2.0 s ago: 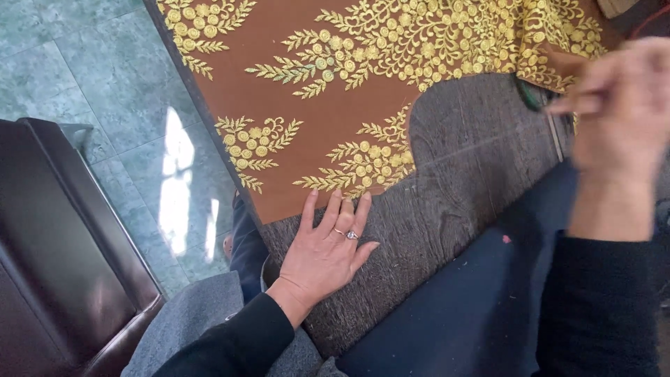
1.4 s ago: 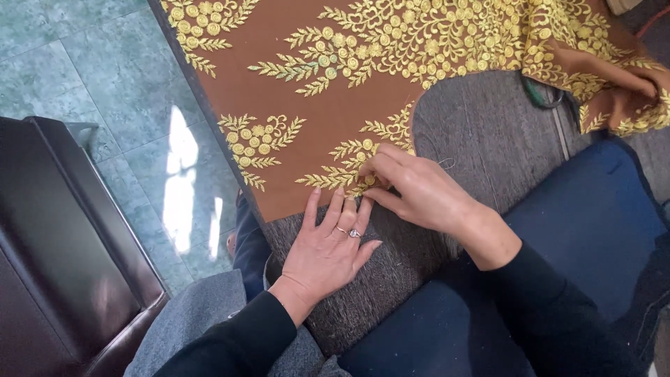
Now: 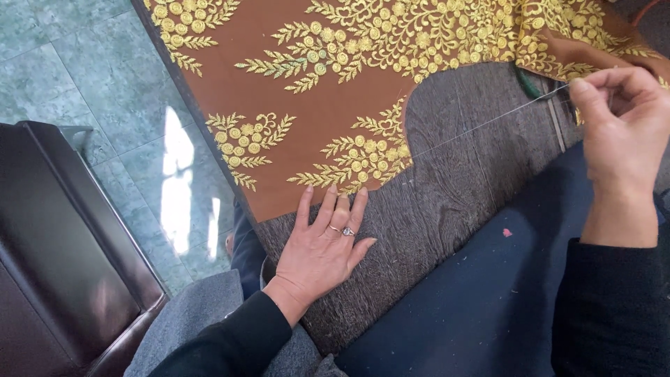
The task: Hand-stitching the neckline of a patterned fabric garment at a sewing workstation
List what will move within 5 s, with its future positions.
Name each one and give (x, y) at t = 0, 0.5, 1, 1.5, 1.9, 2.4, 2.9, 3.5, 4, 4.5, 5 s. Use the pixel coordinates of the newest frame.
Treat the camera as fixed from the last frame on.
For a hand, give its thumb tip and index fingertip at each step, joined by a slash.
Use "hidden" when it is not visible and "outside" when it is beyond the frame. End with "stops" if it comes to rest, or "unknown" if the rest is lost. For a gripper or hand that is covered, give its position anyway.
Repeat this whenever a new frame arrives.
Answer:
sewing needle with white thread: (573, 83) (603, 75) (609, 73) (589, 91) (391, 138) (383, 148) (355, 181) (353, 183) stops
left hand: (374, 241)/(364, 191) (374, 241)/(365, 191) (375, 240)/(365, 190) (371, 237)/(360, 192) (378, 218)/(371, 158) (352, 242)/(335, 184) (356, 246)/(343, 195) stops
right hand: (574, 79)/(587, 85) (608, 74)/(617, 77) (616, 72)/(624, 77) (593, 92)/(583, 66) (400, 141)/(380, 126) (386, 149)/(386, 136) (366, 180)/(362, 178) (361, 181)/(360, 181) (358, 181)/(357, 182) stops

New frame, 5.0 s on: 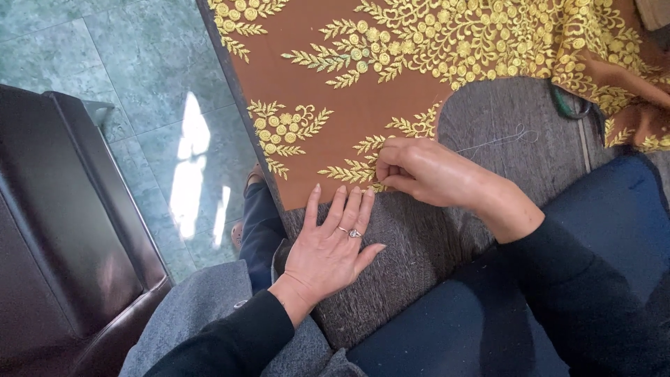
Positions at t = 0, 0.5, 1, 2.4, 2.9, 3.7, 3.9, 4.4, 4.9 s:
sewing needle with white thread: (380, 183) (378, 184) (376, 184) (623, 94) (361, 185) (370, 174) (427, 135) (503, 101) (544, 82)
right hand: (385, 180)/(388, 181) (382, 182)/(386, 183) (382, 181)/(384, 183) outside/(657, 45) (369, 182)/(380, 172) (375, 172)/(377, 169) (428, 137)/(429, 135) (506, 103)/(513, 105) (548, 82)/(553, 85)

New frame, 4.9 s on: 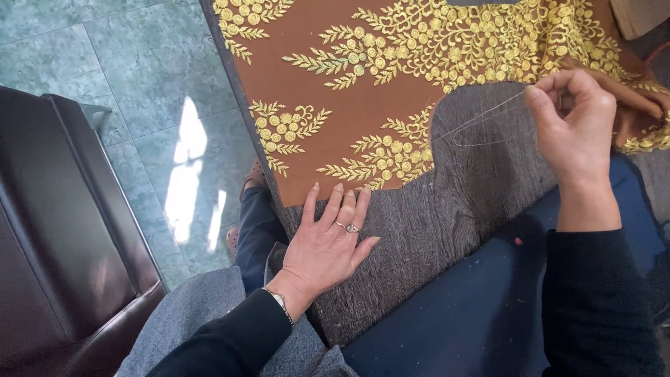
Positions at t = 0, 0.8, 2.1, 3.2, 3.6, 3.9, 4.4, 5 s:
sewing needle with white thread: (528, 89) (550, 88) (360, 184) stops
left hand: (378, 239)/(368, 189) (378, 238)/(367, 189) (359, 250)/(348, 199) stops
right hand: (532, 88)/(537, 91) (555, 87)/(554, 79) (373, 183)/(369, 182) (365, 184)/(364, 184) stops

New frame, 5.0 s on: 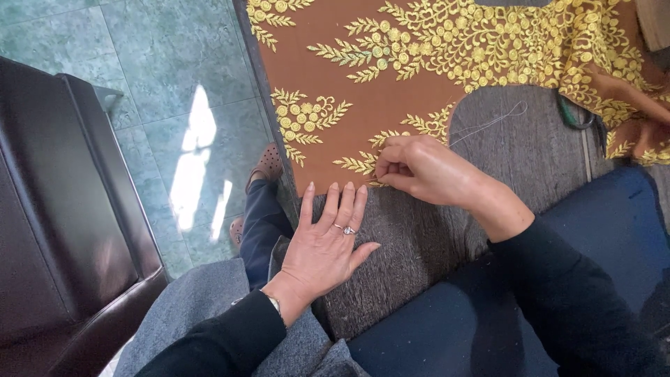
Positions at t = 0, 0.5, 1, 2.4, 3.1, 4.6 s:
sewing needle with white thread: (376, 181) (376, 180) (375, 180) (371, 180) (370, 182) (347, 182)
right hand: (384, 179)/(384, 179) (384, 178)/(384, 179) (381, 179)/(383, 177) (379, 179)/(380, 178) (377, 180)/(380, 176) (355, 189)/(358, 175)

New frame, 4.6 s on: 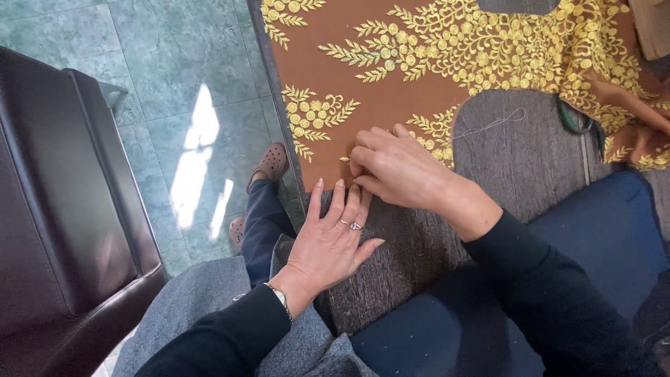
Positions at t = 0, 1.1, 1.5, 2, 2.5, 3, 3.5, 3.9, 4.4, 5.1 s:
sewing needle with white thread: (352, 180) (375, 167) (362, 170) (476, 101) (539, 76) (556, 81) (431, 140) (414, 146) (362, 178) (361, 181)
left hand: (381, 242)/(369, 191) (382, 242)/(369, 188) (381, 242)/(369, 188) (383, 240)/(370, 186) (383, 240)/(369, 186) (383, 237)/(371, 181) (376, 222)/(364, 161) (319, 210)/(291, 157) (354, 239)/(347, 189) (363, 244)/(350, 189)
right hand: (359, 187)/(362, 173) (387, 166)/(375, 159) (369, 173)/(376, 167) (482, 107)/(485, 106) (541, 78)/(543, 83) (549, 90)/(539, 68) (438, 145)/(419, 120) (419, 146)/(418, 149) (373, 182)/(372, 178) (374, 182)/(371, 182)

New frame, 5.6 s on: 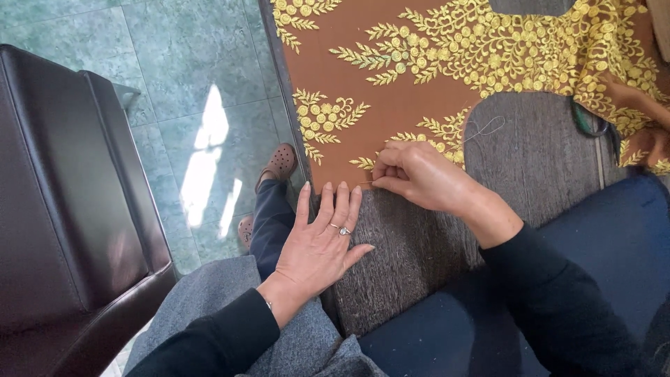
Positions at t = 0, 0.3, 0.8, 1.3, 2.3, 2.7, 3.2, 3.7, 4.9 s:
sewing needle with white thread: (367, 184) (368, 183) (363, 185) (362, 185) (363, 185) (348, 186) (341, 182) (380, 117) (404, 138)
right hand: (378, 182)/(378, 182) (378, 183)/(378, 182) (372, 184)/(372, 184) (370, 183)/(373, 183) (373, 183)/(375, 182) (357, 191)/(361, 176) (350, 189)/(352, 178) (387, 111)/(381, 116) (406, 141)/(409, 138)

